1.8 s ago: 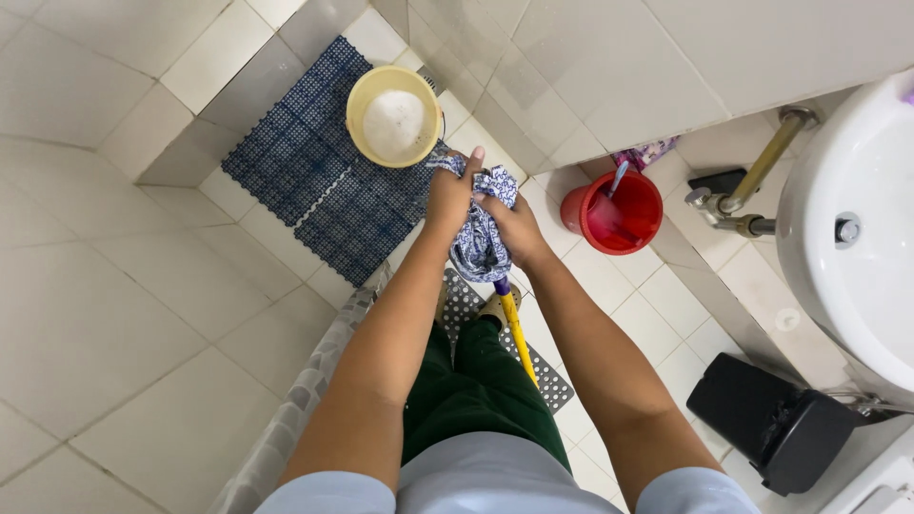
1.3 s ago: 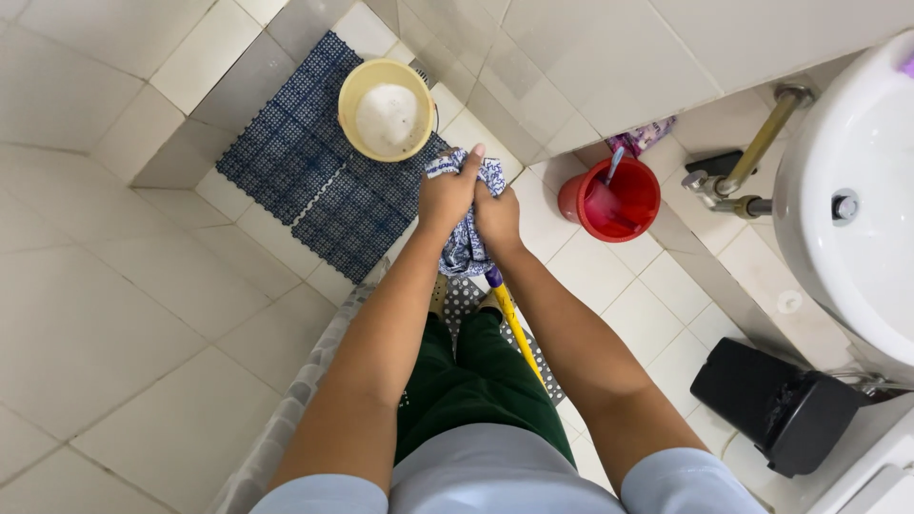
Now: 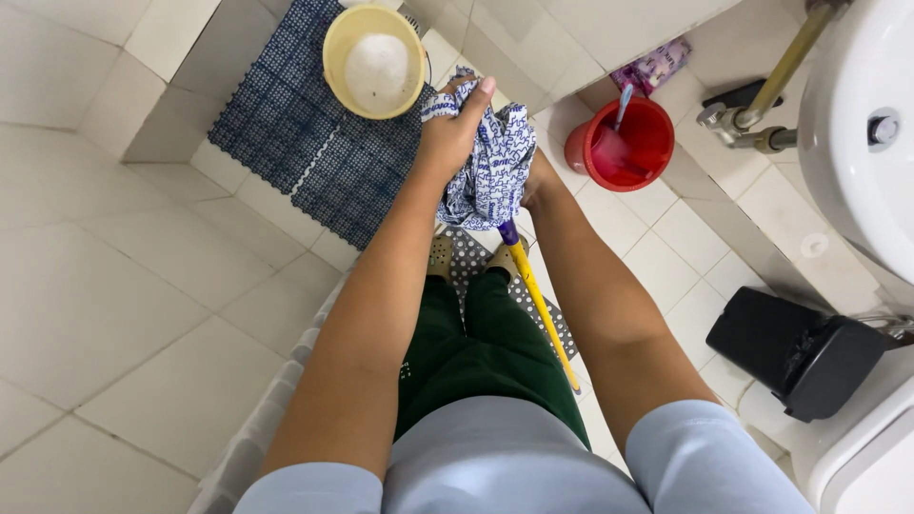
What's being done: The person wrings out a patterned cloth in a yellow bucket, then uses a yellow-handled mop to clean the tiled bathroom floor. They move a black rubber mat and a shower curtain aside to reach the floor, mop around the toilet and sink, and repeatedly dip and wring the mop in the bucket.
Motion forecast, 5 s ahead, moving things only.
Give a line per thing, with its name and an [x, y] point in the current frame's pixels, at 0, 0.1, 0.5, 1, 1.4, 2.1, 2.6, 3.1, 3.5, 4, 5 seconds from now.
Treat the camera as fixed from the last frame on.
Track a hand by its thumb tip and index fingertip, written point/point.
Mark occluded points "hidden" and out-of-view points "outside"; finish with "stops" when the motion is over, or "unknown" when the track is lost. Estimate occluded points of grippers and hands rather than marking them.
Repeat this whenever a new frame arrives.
yellow-handled mop with blue patterned head: [504, 223] [506, 224] [507, 207] [502, 210] [502, 213] [495, 220] [487, 219] [502, 220] [494, 224] [499, 226] [479, 229]
left hand: [489, 82]/[483, 87] [496, 81]/[484, 78] [481, 69]/[474, 94] [478, 72]/[468, 85] [478, 64]/[476, 94] [464, 84]/[461, 120] [468, 103]/[456, 85] [502, 184]/[475, 96] [518, 173]/[492, 115] [505, 139]/[464, 94] [423, 131]/[443, 147]
right hand: [490, 123]/[468, 130] [501, 117]/[478, 123] [527, 101]/[506, 94] [549, 89]/[525, 60] [490, 93]/[492, 114] [487, 104]/[481, 122] [458, 170]/[466, 118] [491, 153]/[485, 124] [487, 147]/[488, 83] [491, 115]/[484, 126] [490, 109]/[483, 127]

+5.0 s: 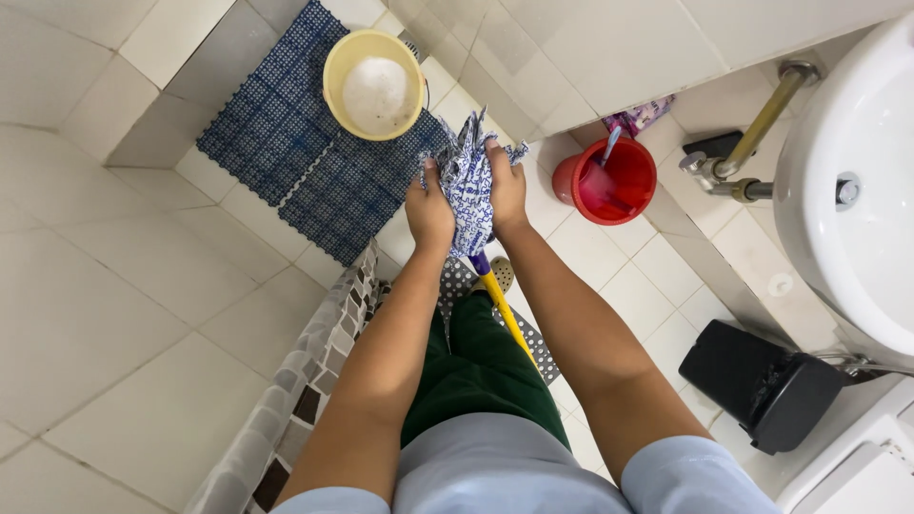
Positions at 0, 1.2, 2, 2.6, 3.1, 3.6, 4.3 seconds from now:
left hand: [430, 159]/[447, 174] [461, 176]/[450, 151] [468, 187]/[463, 164] [459, 168]/[460, 158] [458, 160]/[460, 148] [462, 142]/[455, 137] [446, 131]/[438, 156]
right hand: [496, 143]/[487, 159] [502, 159]/[473, 166] [486, 176]/[461, 180] [466, 147]/[479, 136] [473, 133]/[472, 139] [475, 126]/[452, 121] [461, 132]/[455, 154]

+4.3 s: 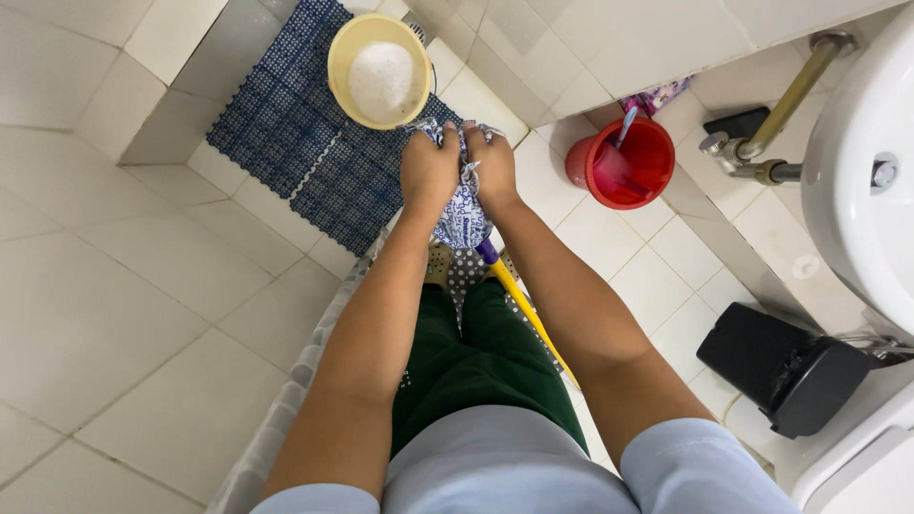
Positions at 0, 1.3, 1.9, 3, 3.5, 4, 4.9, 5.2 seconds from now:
yellow-handled mop with blue patterned head: [484, 247] [528, 228] [630, 335] [862, 405] outside outside [901, 419] outside
left hand: [453, 124]/[446, 150] [468, 145]/[439, 131] [691, 330]/[702, 296] [828, 415]/[819, 394] outside outside outside outside
right hand: [469, 123]/[464, 146] [520, 235]/[530, 241] [550, 270]/[559, 261] [731, 406]/[746, 397] [840, 394]/[846, 397] [887, 369]/[886, 362] outside outside

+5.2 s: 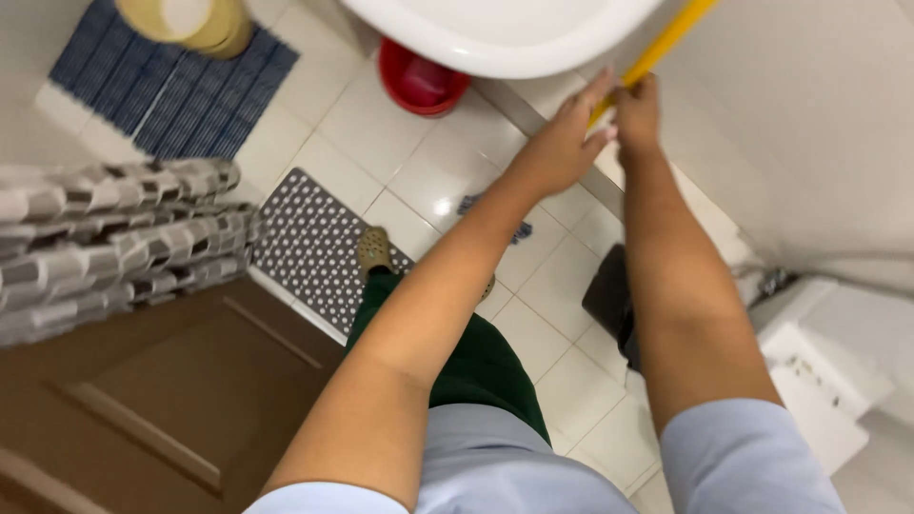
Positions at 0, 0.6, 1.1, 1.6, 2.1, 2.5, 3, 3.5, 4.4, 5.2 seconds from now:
yellow-handled mop with blue patterned head: [607, 100] [558, 68] stops
dark gray perforated rubber mat: [321, 254] [321, 254] [321, 254] [321, 254] [321, 254] [306, 231] [313, 226] [316, 228] [232, 216] [209, 157]
left hand: [609, 127]/[598, 63] [220, 239]/[209, 220] [150, 265]/[144, 266] [190, 266]/[185, 277] [268, 258]/[250, 269] [299, 272]/[279, 288] [306, 276]/[295, 287] [315, 293]/[318, 291] [228, 273]/[221, 273] [189, 214]/[190, 218]
right hand: [619, 83]/[626, 78] [456, 150]/[465, 130] [293, 179]/[300, 155] [258, 197]/[268, 182] [296, 227]/[308, 215] [330, 229]/[345, 218] [359, 222]/[367, 216] [353, 227]/[355, 225] [247, 169]/[249, 168] [151, 84]/[155, 75]

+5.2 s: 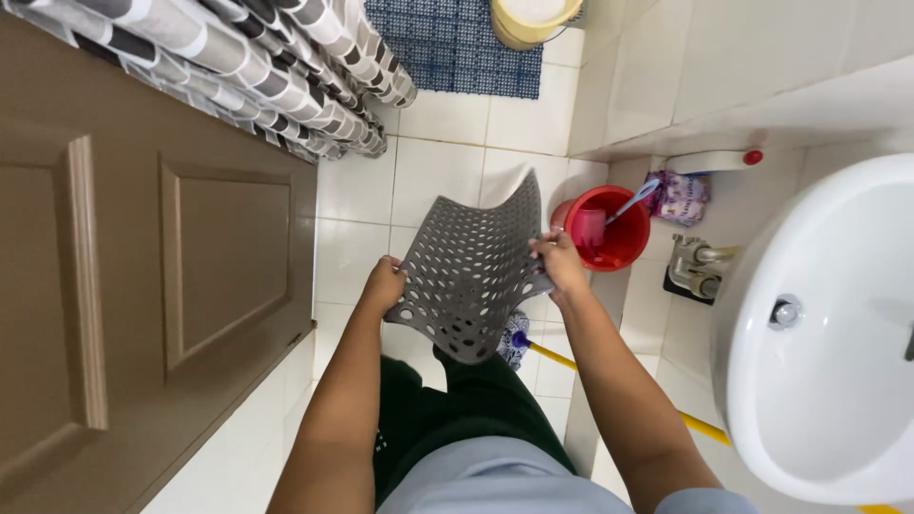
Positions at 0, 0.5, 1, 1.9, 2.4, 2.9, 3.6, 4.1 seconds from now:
dark gray perforated rubber mat: [471, 268] [547, 134] [585, 42] outside outside outside outside outside
left hand: [404, 271]/[398, 265] [443, 158]/[447, 148] [488, 25]/[490, 27] outside outside outside outside outside
right hand: [532, 242]/[541, 238] [641, 129]/[644, 115] [683, 74]/[682, 69] outside outside outside outside outside

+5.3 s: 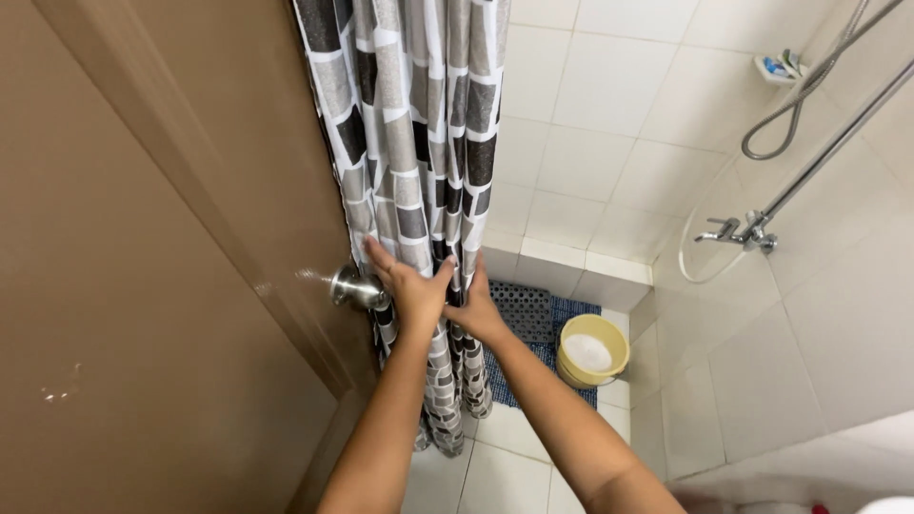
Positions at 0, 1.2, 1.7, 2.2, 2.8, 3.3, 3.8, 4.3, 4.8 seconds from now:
gray, black and white patterned shower curtain: [421, 186] [471, 216] [475, 222] [457, 246] [451, 242] [450, 195] [451, 179] [402, 165] [477, 194]
left hand: [452, 259]/[365, 237] [483, 275]/[480, 260] [503, 286]/[478, 263] [481, 264]/[480, 273] [446, 225]/[433, 227] [549, 193]/[550, 189] [523, 183]/[536, 161] [493, 118]/[509, 95] [504, 117]/[532, 85]
right hand: [438, 307]/[482, 247] [476, 302]/[515, 277] [477, 306]/[492, 282] [443, 348]/[455, 298] [511, 297]/[512, 275] [538, 227]/[553, 216] [522, 128]/[544, 105] [485, 265]/[529, 204] [543, 145]/[554, 124]

